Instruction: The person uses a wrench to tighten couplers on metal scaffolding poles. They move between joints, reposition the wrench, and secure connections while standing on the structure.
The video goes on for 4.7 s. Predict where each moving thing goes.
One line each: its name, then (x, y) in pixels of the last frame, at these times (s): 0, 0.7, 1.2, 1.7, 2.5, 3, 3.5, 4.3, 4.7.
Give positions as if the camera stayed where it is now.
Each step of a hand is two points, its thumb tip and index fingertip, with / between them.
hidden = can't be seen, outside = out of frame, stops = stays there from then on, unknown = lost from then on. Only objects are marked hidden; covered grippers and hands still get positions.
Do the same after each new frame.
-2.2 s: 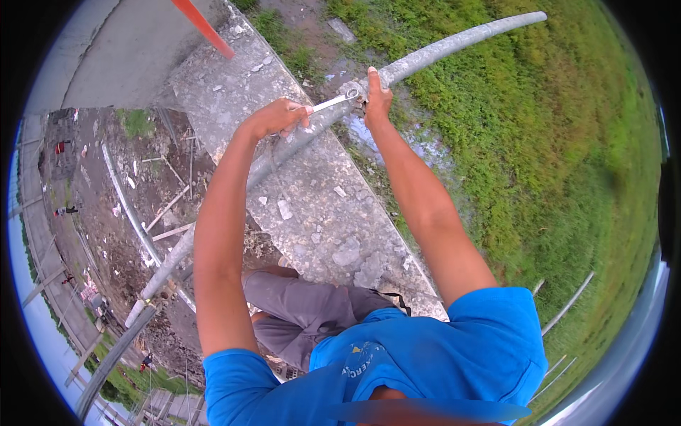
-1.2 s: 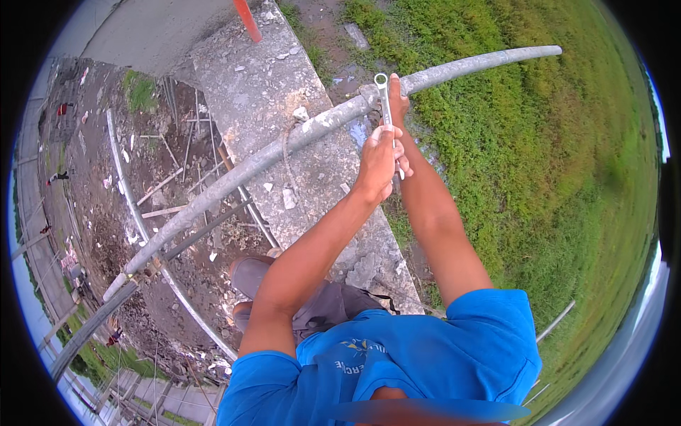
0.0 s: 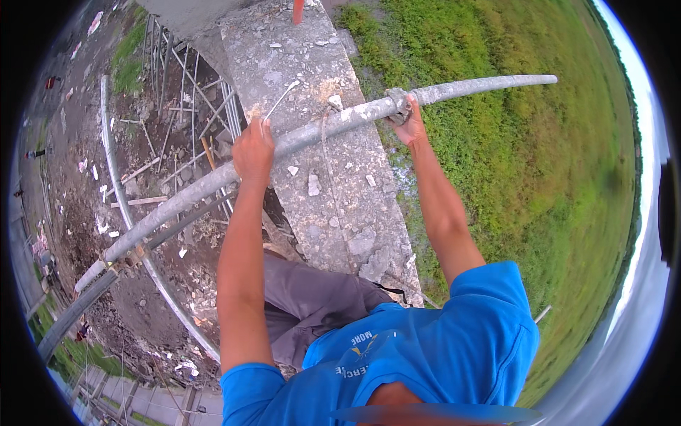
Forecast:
silver ring wrench: (271, 111) (284, 104) (369, 95) (391, 134) (371, 98) (373, 112) (362, 126) (274, 139) (270, 138)
left hand: (265, 121)/(257, 125) (281, 116)/(273, 114) (365, 94)/(355, 90) (392, 137)/(397, 144) (371, 100)/(346, 104) (375, 115)/(358, 127) (361, 139)/(357, 146) (281, 158)/(257, 143) (281, 153)/(262, 141)
right hand: (410, 93)/(394, 91) (411, 82)/(402, 86) (407, 83)/(400, 87) (408, 84)/(400, 88) (410, 84)/(402, 88) (410, 85)/(401, 88) (412, 83)/(402, 87) (392, 94)/(376, 92) (421, 97)/(409, 106)

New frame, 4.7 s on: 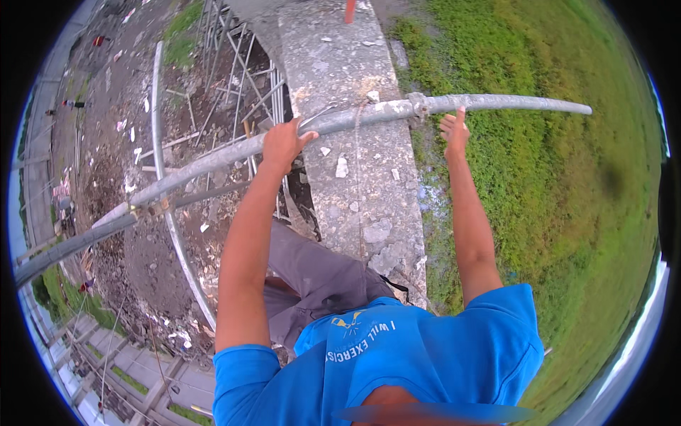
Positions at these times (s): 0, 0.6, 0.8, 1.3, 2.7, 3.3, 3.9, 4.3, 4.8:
silver ring wrench: (310, 120) (209, 178) (205, 164) (205, 163) (260, 138) (273, 119) (402, 125) (385, 105) (397, 126)
left hand: (317, 136)/(302, 122) (220, 169)/(231, 179) (210, 150)/(220, 158) (214, 143)/(222, 154) (266, 153)/(255, 136) (277, 135)/(278, 131) (394, 144)/(398, 126) (376, 111)/(382, 100) (387, 131)/(393, 117)
right hand: (454, 106)/(443, 116) (428, 97)/(416, 94) (423, 96)/(411, 96) (414, 98)/(410, 107) (421, 110)/(421, 100) stops

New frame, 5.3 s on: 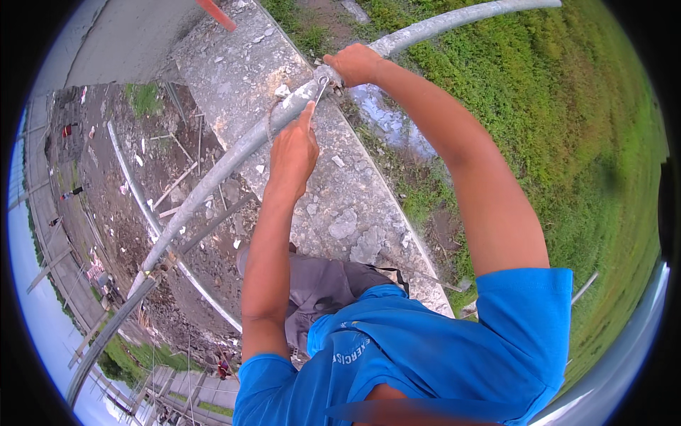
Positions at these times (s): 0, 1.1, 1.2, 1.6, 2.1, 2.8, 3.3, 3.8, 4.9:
silver ring wrench: (313, 110) (273, 85) (285, 95) (328, 109) (288, 82) (322, 107) (287, 85) (318, 116) (292, 102)
left hand: (309, 127)/(309, 106) (262, 95)/(262, 87) (273, 102)/(273, 91) (325, 131)/(323, 105) (273, 96)/(285, 76) (322, 128)/(322, 105) (280, 96)/(284, 77) (317, 142)/(315, 114) (286, 120)/(286, 97)

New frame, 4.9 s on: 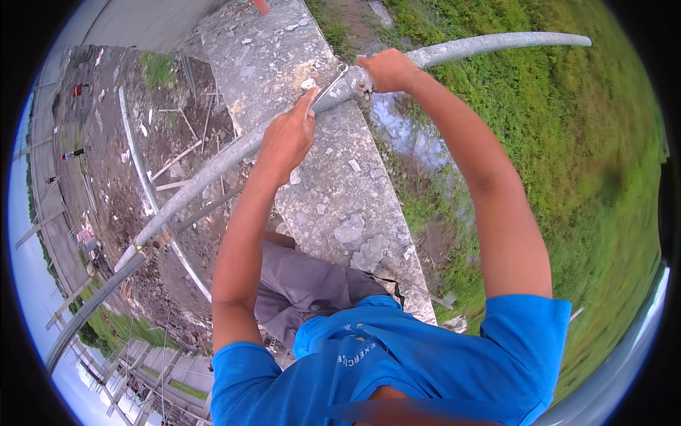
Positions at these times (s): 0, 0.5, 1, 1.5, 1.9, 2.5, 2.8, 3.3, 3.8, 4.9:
silver ring wrench: (318, 98) (347, 109) (321, 84) (348, 109) (344, 107) (327, 101) (350, 109) (333, 100) (336, 101) (325, 89)
left hand: (310, 115)/(313, 91) (347, 132)/(352, 106) (308, 96)/(318, 74) (343, 133)/(348, 106) (345, 132)/(348, 105) (317, 122)/(326, 94) (345, 132)/(349, 106) (327, 116)/(335, 95) (321, 122)/(331, 98) (311, 115)/(325, 90)

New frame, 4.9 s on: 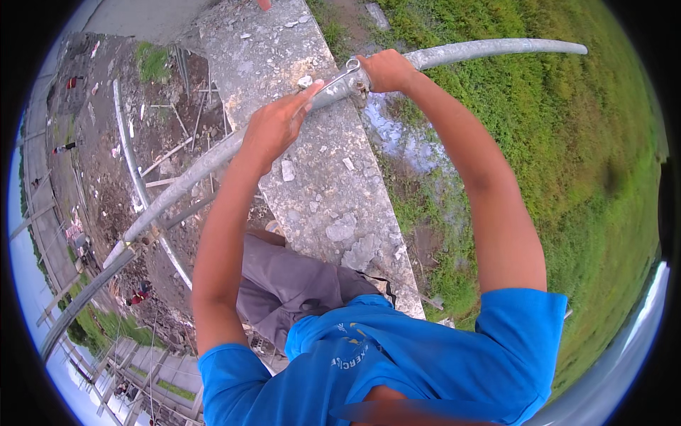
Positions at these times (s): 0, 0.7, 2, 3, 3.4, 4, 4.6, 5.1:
silver ring wrench: (322, 86) (355, 107) (324, 93) (333, 100) (307, 75) (346, 106) (327, 91) (330, 101)
left hand: (307, 112)/(322, 88) (353, 136)/(351, 107) (306, 112)/(322, 89) (323, 114)/(331, 94) (296, 89)/(303, 72) (336, 131)/(344, 105) (303, 104)/(328, 89) (318, 124)/(328, 101)

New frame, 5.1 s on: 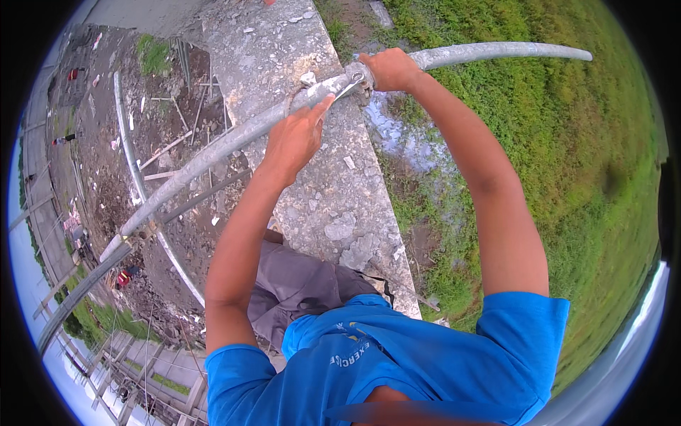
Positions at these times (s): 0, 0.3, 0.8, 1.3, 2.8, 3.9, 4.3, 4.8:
silver ring wrench: (333, 98) (345, 102) (357, 105) (336, 100) (350, 105) (346, 101) (342, 102) (332, 95)
left hand: (320, 121)/(331, 99) (334, 127)/(341, 100) (351, 130)/(351, 105) (324, 114)/(334, 93) (344, 131)/(350, 102) (338, 123)/(346, 101) (338, 122)/(342, 100) (321, 110)/(333, 91)

